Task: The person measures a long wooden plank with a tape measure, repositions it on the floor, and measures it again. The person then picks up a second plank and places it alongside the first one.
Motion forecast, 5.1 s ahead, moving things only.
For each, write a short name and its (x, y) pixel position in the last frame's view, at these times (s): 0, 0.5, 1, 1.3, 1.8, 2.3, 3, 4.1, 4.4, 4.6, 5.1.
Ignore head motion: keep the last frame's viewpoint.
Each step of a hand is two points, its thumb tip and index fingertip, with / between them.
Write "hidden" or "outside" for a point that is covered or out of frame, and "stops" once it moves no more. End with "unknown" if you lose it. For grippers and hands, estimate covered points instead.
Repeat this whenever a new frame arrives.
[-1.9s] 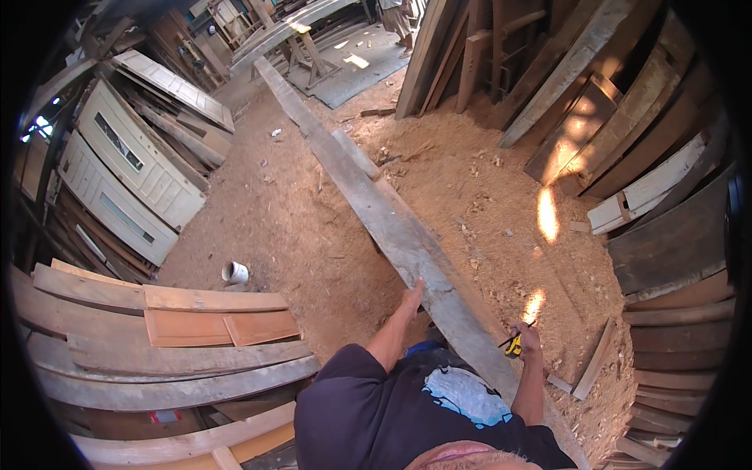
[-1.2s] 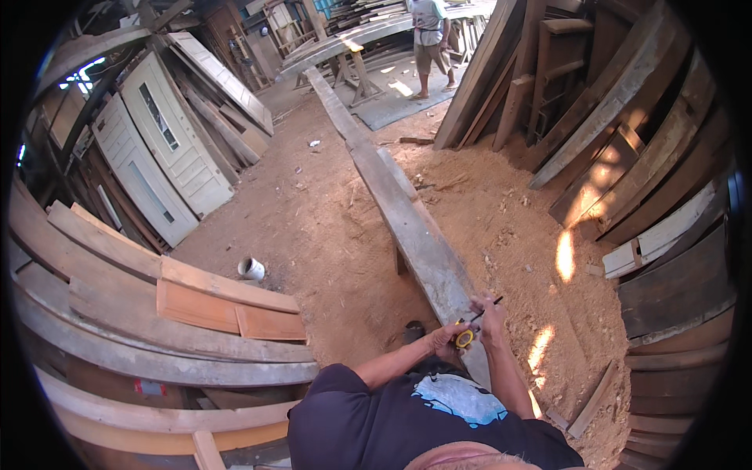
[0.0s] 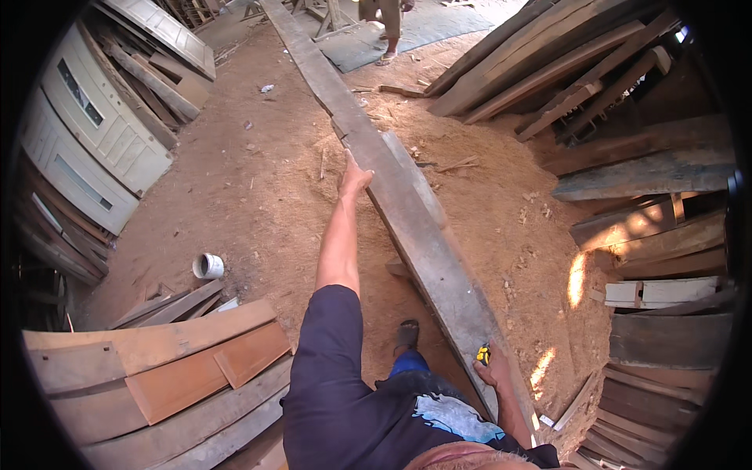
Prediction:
yellow and black tape measure: (483, 355) (476, 331) (469, 333) (506, 373) (468, 309) (459, 302) (463, 313) (481, 348) (504, 385) (514, 410) (526, 430)
left hand: (370, 173)/(347, 149) (433, 253)/(423, 253) (434, 285)/(433, 290) (368, 179)/(366, 183) (433, 263)/(411, 259) (401, 227)/(382, 216) (429, 267)/(409, 256) (430, 261)/(417, 256) (426, 257)/(417, 253) (420, 251)/(412, 246) (416, 251)/(411, 245)
right hand: (477, 363)/(495, 340) (480, 322)/(467, 317) (463, 340)/(466, 323) (494, 370)/(495, 361) (462, 310)/(466, 302) (456, 303)/(458, 298) (457, 313)/(461, 304) (477, 348)/(482, 342) (503, 385)/(510, 381) (511, 405)/(519, 402) (519, 426)/(525, 424)

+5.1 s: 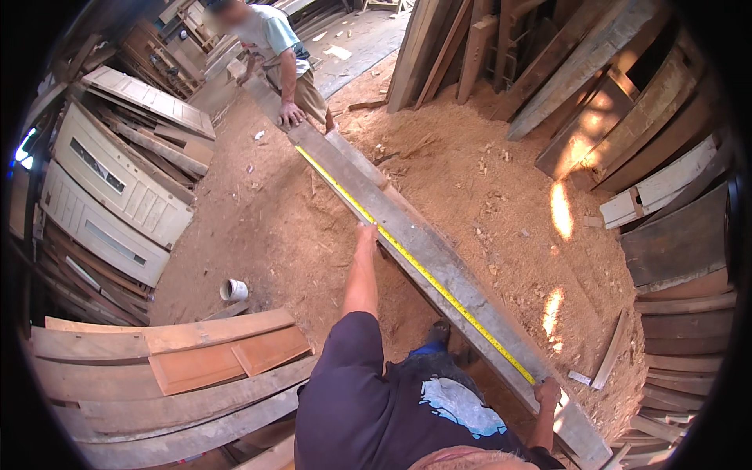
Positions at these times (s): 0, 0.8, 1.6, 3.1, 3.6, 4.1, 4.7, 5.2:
yellow and black tape measure: (539, 385) (542, 383) (522, 368) (590, 452) (589, 455) (553, 449) (532, 411) (541, 390)
left hand: (374, 223)/(371, 220) (407, 266)/(386, 272) (484, 327)/(473, 323) (476, 319)/(466, 316) (481, 321)/(470, 318) (491, 356)/(490, 358) (516, 366)/(518, 367) (528, 375)/(523, 366)
right hand: (536, 385)/(545, 382) (541, 381)/(547, 377) (535, 374)/(535, 373) (590, 450)/(590, 450) (588, 448)/(588, 447) (546, 444)/(544, 437) (528, 405)/(524, 400) (539, 385)/(536, 370)

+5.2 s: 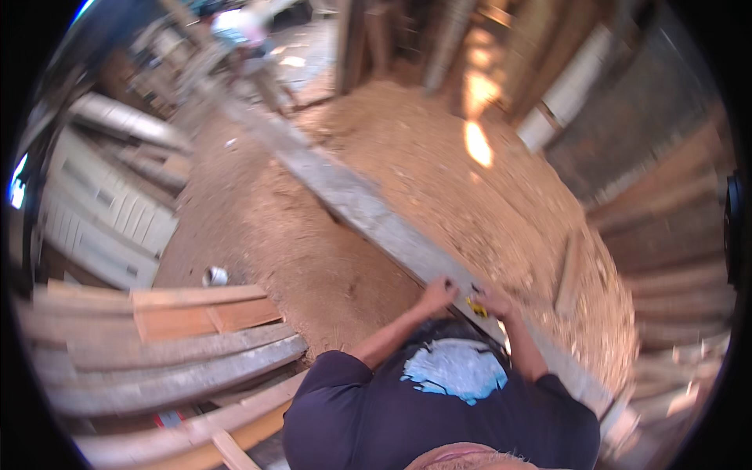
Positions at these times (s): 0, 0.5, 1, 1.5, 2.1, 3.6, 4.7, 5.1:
yellow and black tape measure: (477, 307) (552, 314) hidden hidden (569, 309) hidden hidden hidden
brown carpenter's square: (533, 298) (533, 298) (524, 295) (532, 268) (566, 282) (459, 432) hidden hidden
left hand: (456, 290)/(450, 282) (465, 305)/(450, 263) (459, 309)/(448, 270) (463, 307)/(451, 269) (442, 313)/(466, 273) (419, 272)/(449, 254) (439, 289)/(463, 264) (451, 283)/(440, 289)
right hand: (470, 298)/(467, 286) (553, 299)/(552, 297) (532, 302)/(534, 294) (533, 278)/(538, 265) (587, 294)/(592, 287) (440, 414)/(443, 413) (577, 347)/(589, 342) (514, 322)/(517, 311)

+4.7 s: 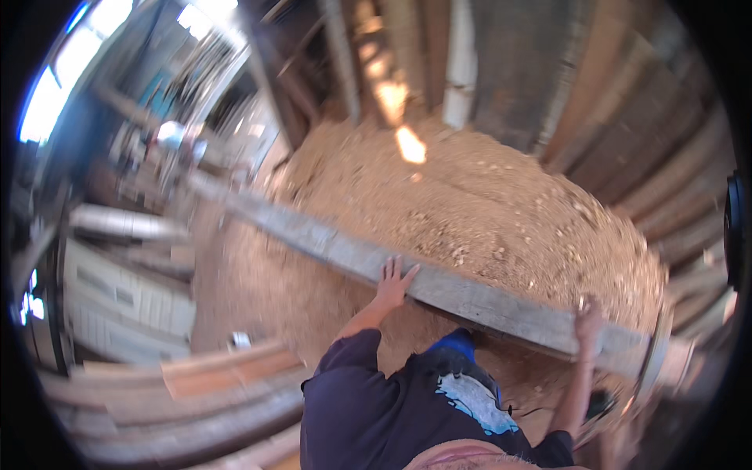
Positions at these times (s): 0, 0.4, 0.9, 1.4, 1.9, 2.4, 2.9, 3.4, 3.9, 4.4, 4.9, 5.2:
long gray wooden plank: (288, 226) (274, 224) (281, 225) (293, 229) (304, 232) (285, 230) (299, 230) (297, 228) (296, 230) (295, 229) (344, 243) (398, 262)
left hand: (404, 295)/(416, 264) (415, 286)/(412, 295) (404, 286)/(411, 292) (416, 297)/(418, 308) (405, 317)/(417, 321) (375, 277)/(387, 278) (393, 284)/(406, 288) (407, 299)/(419, 293) (411, 295)/(427, 290) (382, 280)/(388, 283) (445, 292)/(451, 289) (424, 301)/(442, 290)
right hand: (576, 310)/(590, 299) (492, 305)/(497, 293) (489, 307)/(498, 300) (510, 322)/(521, 312) (552, 328)/(558, 318) (552, 334)/(560, 329) (456, 285)/(460, 281) (460, 310)/(474, 289) (466, 307)/(480, 285) (468, 304)/(475, 292) (529, 314)/(530, 305) (535, 325)/(543, 319)

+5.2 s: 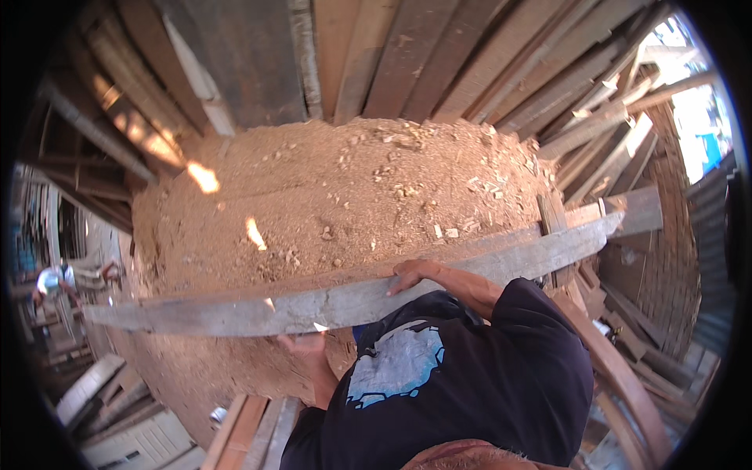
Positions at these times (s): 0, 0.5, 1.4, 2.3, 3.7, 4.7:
long gray wooden plank: (235, 316) (230, 309) (229, 311) (210, 305) (208, 299) (213, 305)
left hand: (278, 332)/(288, 309) (247, 316)/(259, 305) (315, 304)/(321, 290) (239, 307)/(242, 305) (197, 307)/(209, 304) (194, 307)/(204, 299)
right hand: (390, 295)/(400, 277) (389, 291)/(399, 277) (445, 261)/(450, 252) (345, 283)/(354, 266) (256, 295)/(266, 280) (251, 300)/(266, 290)

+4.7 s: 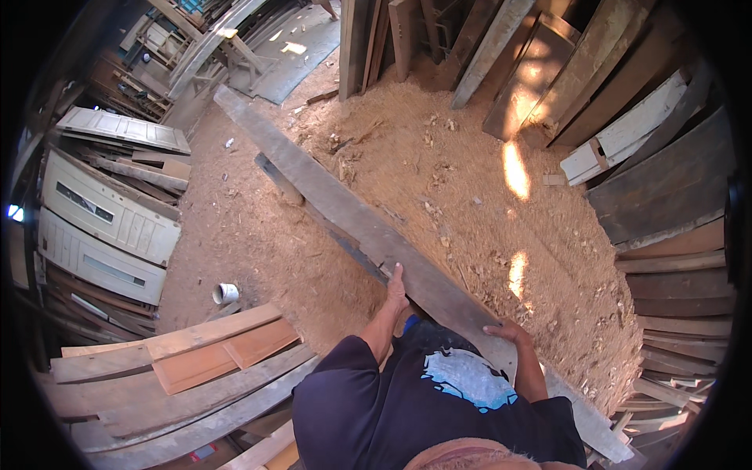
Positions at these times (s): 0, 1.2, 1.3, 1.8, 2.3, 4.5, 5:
long gray wooden plank: (425, 286) (457, 273) (459, 272) (465, 258) (469, 250) (516, 238) (513, 236)
left hand: (400, 263)/(410, 264) (430, 251)/(443, 254) (432, 250)/(444, 253) (442, 242)/(450, 246) (439, 240)/(448, 246) (483, 246)/(476, 249) (479, 273)/(470, 259)
right hand: (485, 330)/(489, 327) (512, 325)/(518, 326) (511, 327)/(520, 325) (515, 321)/(525, 319) (511, 321)/(517, 322) (545, 286)/(558, 280) (522, 302)/(533, 295)

